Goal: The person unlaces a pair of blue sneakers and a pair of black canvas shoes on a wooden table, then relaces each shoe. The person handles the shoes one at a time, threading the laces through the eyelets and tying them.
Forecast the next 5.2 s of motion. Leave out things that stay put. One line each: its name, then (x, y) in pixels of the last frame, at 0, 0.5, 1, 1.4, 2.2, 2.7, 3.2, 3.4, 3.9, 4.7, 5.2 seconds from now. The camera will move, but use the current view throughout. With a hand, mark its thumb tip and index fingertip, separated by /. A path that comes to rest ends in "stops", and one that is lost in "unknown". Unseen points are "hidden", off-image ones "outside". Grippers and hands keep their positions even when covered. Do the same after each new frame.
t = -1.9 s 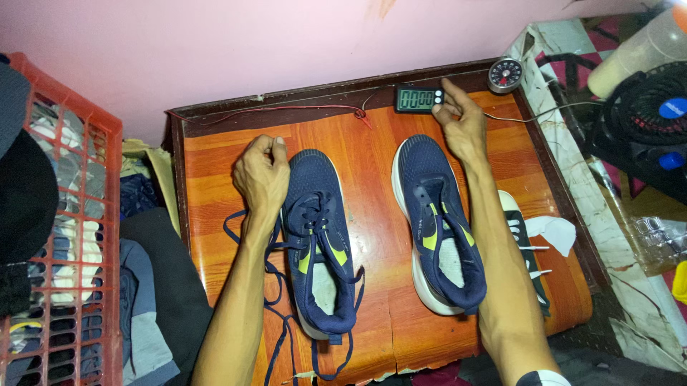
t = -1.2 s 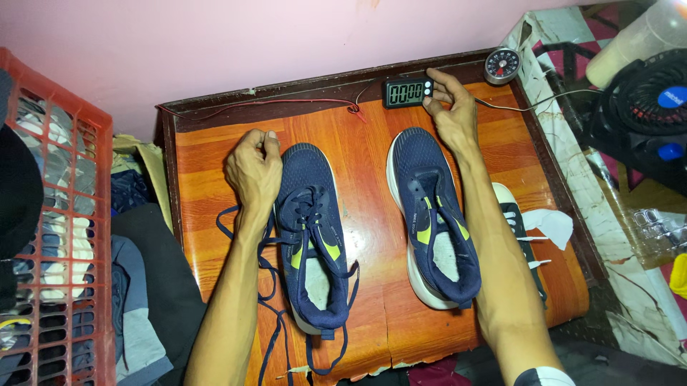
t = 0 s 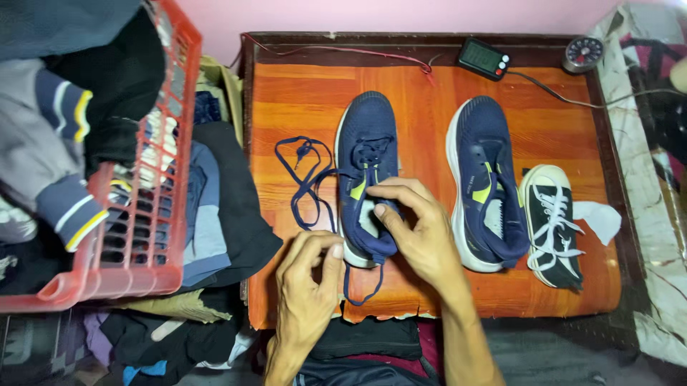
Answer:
black digital timer: (483, 59) (483, 59) (483, 59) (457, 52) (453, 64) (460, 52) (458, 46) (473, 56) (447, 48) (460, 53) (460, 53)
navy blue sneaker: (367, 177) (363, 183) (363, 178) (364, 164) (365, 170) (365, 174) (367, 165) (364, 164) (365, 165) (395, 164) (385, 183)
navy blue shoelace: (369, 153) (383, 206) (373, 149) (373, 149) (373, 149) (373, 149) (373, 149) (373, 149) (373, 149) (373, 149) (380, 172)
left hand: (339, 245)/(340, 240) (357, 204)/(344, 175) (337, 167)/(334, 169) (376, 166)/(375, 160) (363, 175)/(365, 172) (362, 178)/(362, 175) (362, 171)/(363, 168) (364, 171)/(365, 168) (361, 170)/(363, 167) (394, 172)/(380, 146) (359, 187)/(358, 187)
right hand: (372, 208)/(369, 186) (404, 224)/(402, 215) (507, 90)/(507, 87) (455, 77)/(460, 35) (473, 57)/(480, 65) (471, 67)/(478, 60) (478, 51)/(480, 53) (494, 40)/(486, 42) (442, 48)/(439, 36) (420, 203)/(417, 166) (397, 175)/(393, 153)

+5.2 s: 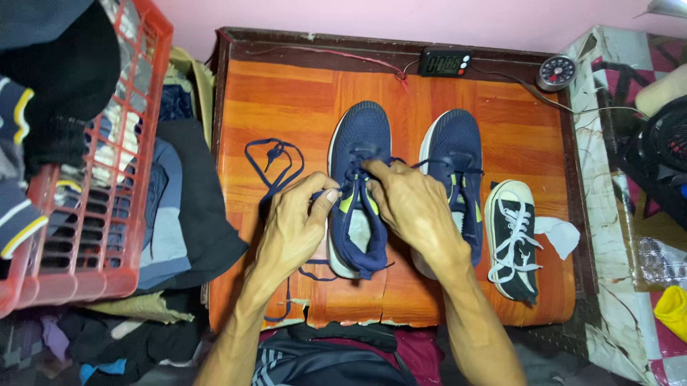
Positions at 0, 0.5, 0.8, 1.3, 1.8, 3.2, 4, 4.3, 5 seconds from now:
navy blue sneaker: (359, 189) (340, 203) (347, 207) (350, 205) (351, 206) (354, 212) (344, 216) stops
navy blue shoelace: (355, 176) (345, 178) (357, 181) (357, 185) (333, 192) (363, 193) (347, 197) (358, 202) (349, 195)
left hand: (331, 192)/(331, 191) (221, 195)/(221, 192) (337, 204)/(327, 188) (344, 201)/(335, 194) (238, 163)/(241, 165) (340, 221)/(325, 217) (339, 223)/(329, 219) stops
right hand: (371, 181)/(370, 158) (411, 159)/(422, 150) (359, 214)/(363, 196) (356, 221)/(363, 200) (360, 220)/(358, 196) (350, 221)/(368, 222) (345, 226)/(350, 212) (398, 207)/(395, 202) (346, 214)/(352, 202)

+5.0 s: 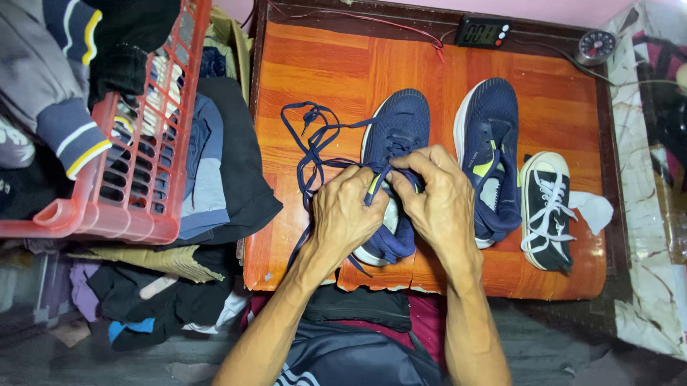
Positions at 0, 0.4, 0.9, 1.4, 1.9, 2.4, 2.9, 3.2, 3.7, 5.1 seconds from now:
navy blue sneaker: (392, 175) (393, 176) (397, 175) (394, 174) (398, 174) (398, 175) (395, 172) (396, 172) (395, 173) (367, 163)
navy blue shoelace: (395, 157) (405, 160) (413, 156) (414, 163) (437, 158) (402, 162) (412, 153) (399, 151) (403, 149) (377, 145)
left hand: (379, 190)/(370, 183) (374, 188)/(366, 190) (379, 184)/(365, 192) (375, 187)/(360, 196) (380, 186)/(365, 196) (378, 186)/(367, 192) (377, 185)/(364, 192) (380, 184)/(371, 184) (380, 181)/(371, 184) (368, 157)/(366, 152)
right hand: (392, 175)/(398, 163) (516, 139)/(518, 144) (414, 171)/(414, 169) (419, 181)/(425, 149) (494, 137)/(497, 147) (397, 185)/(404, 159) (419, 163)/(427, 154) (412, 163)/(414, 161) (429, 178)/(450, 149) (391, 183)/(397, 170)

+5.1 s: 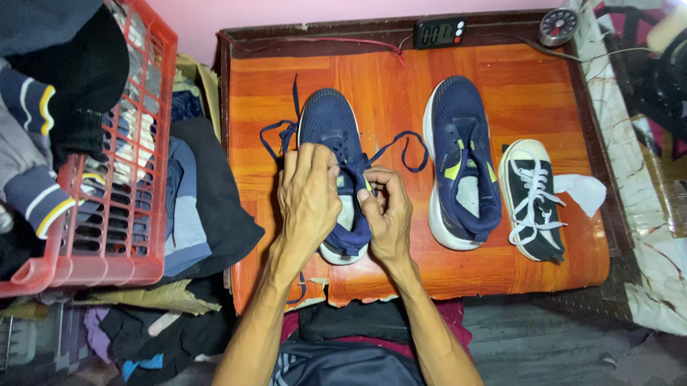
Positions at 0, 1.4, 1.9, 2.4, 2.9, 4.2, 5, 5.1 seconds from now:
navy blue shoelace: (341, 157) (339, 152) (332, 149) (335, 151) (336, 147) stops
left hand: (335, 169)/(333, 164) (345, 174)/(339, 157) (321, 148)/(314, 143) (343, 175)/(341, 158) (338, 160)/(331, 154) (334, 166)/(328, 151) (346, 173)/(337, 158) (340, 163)/(336, 156)

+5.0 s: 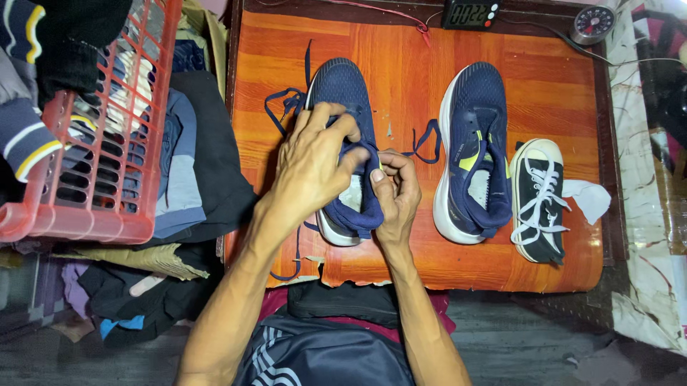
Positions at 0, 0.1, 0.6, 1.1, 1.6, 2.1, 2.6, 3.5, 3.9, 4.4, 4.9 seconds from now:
navy blue sneaker: (345, 152) (346, 152) (346, 152) (345, 153) (349, 152) (346, 154) (347, 155) (346, 154) (349, 164) (357, 178) (362, 177)
navy blue shoelace: (348, 124) (351, 123) (347, 123) (329, 125) (355, 125) (323, 112) (361, 127) (301, 110) (316, 135) (352, 156) (365, 159)
left hand: (360, 154)/(352, 137) (354, 143)/(350, 135) (357, 143)/(357, 134) (285, 75)/(278, 68) (351, 138)/(345, 133) (265, 68)/(272, 75) (356, 144)/(359, 126) (284, 113)/(260, 96) (334, 179)/(325, 167) (339, 190)/(332, 179) (343, 186)/(333, 181)
right hand: (378, 174)/(379, 160) (378, 174)/(378, 160) (380, 172)/(379, 160) (380, 172)/(380, 160) (377, 173)/(378, 160) (378, 173)/(378, 159) (377, 174)/(377, 162) (378, 173)/(378, 161) (376, 190)/(383, 182) (358, 184)/(364, 168) (383, 169)/(391, 186)

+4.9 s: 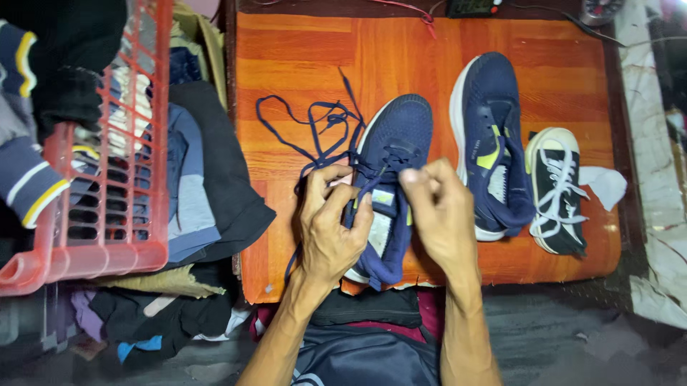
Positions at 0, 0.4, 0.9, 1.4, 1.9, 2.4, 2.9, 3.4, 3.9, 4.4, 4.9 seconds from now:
navy blue shoelace: (386, 167) (410, 175) (382, 168) (412, 162) (398, 156) (385, 159) (397, 155) (395, 159) (386, 155) (392, 155) (393, 155)
left hand: (367, 198)/(356, 193) (364, 197)/(359, 194) (364, 199)/(358, 195) (362, 199)/(356, 193) (365, 200)/(358, 194) (344, 192)/(338, 193) (392, 186)/(404, 164) (396, 179)/(396, 167) (366, 153)/(367, 151) (395, 174)/(397, 163) (393, 176)/(397, 168)
right hand: (407, 176)/(415, 193) (444, 158)/(438, 170) (379, 192)/(387, 177) (470, 152)/(499, 152) (412, 175)/(417, 160) (415, 197)/(422, 182) (416, 193)/(420, 183) (411, 196)/(416, 187) (412, 195)/(415, 194) stops

